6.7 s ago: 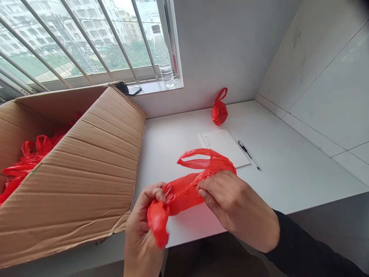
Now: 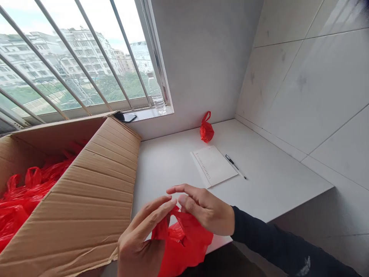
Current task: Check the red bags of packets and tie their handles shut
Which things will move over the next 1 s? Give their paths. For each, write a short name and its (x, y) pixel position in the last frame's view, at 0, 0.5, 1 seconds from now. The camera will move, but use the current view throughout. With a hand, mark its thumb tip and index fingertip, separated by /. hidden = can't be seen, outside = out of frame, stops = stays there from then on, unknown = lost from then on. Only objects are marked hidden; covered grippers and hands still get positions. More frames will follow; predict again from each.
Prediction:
red plastic bag of packets: (184, 242) (182, 237) (186, 222)
left hand: (167, 220)/(176, 205) (167, 215)/(170, 192) (152, 250)/(157, 227)
right hand: (178, 204)/(167, 196) (172, 204)/(172, 212) (212, 182)/(209, 186)

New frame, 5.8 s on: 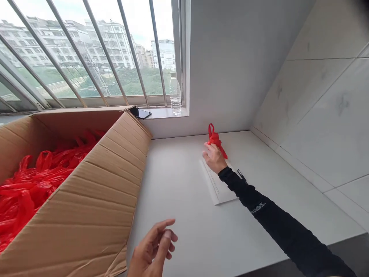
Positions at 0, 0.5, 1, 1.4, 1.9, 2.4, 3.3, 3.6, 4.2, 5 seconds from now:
red plastic bag of packets: (215, 143) (182, 190) (184, 225) (183, 214) (184, 214) (201, 207) (200, 204) (190, 215) (193, 228) (195, 222)
right hand: (203, 152)/(203, 145) (183, 239)/(172, 219) (195, 202)/(185, 197) (202, 202)/(200, 200) (212, 192)/(211, 195) (218, 188)/(222, 200) (220, 208)/(213, 194) (204, 234)/(196, 238) (209, 218)/(200, 209) (236, 194)/(234, 188)

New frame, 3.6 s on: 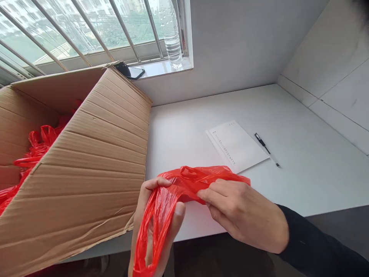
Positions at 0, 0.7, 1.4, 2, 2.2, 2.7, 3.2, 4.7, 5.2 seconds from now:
red plastic bag of packets: (193, 185) (198, 195) (199, 195) (213, 232) (212, 222) (207, 208) (199, 214) (201, 187) (201, 195)
left hand: (178, 197)/(168, 186) (171, 193)/(169, 185) (148, 213)/(166, 194) (224, 208)/(234, 237) (200, 189)/(220, 201) (159, 202)/(170, 185) unknown
right hand: (210, 201)/(202, 204) (216, 185)/(205, 176) (255, 162)/(251, 154) (229, 241)/(202, 189) (229, 184)/(222, 175) (234, 177)/(231, 173) (234, 193)/(233, 199) (236, 186)/(222, 173) (247, 179)/(239, 173)

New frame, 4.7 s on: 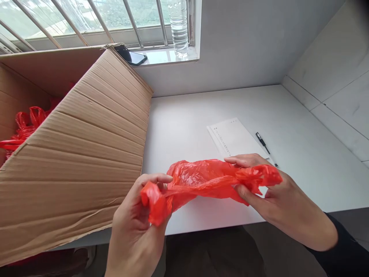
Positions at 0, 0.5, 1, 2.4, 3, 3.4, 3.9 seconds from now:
red plastic bag of packets: (202, 181) (202, 189) (194, 204) (201, 196) (205, 198) (203, 184) (199, 180)
right hand: (238, 181)/(225, 168) (253, 175)/(243, 169) (256, 184)/(245, 176) (216, 185)/(199, 161) (203, 171)/(199, 177) (234, 166)/(232, 164) (203, 184)/(200, 165)

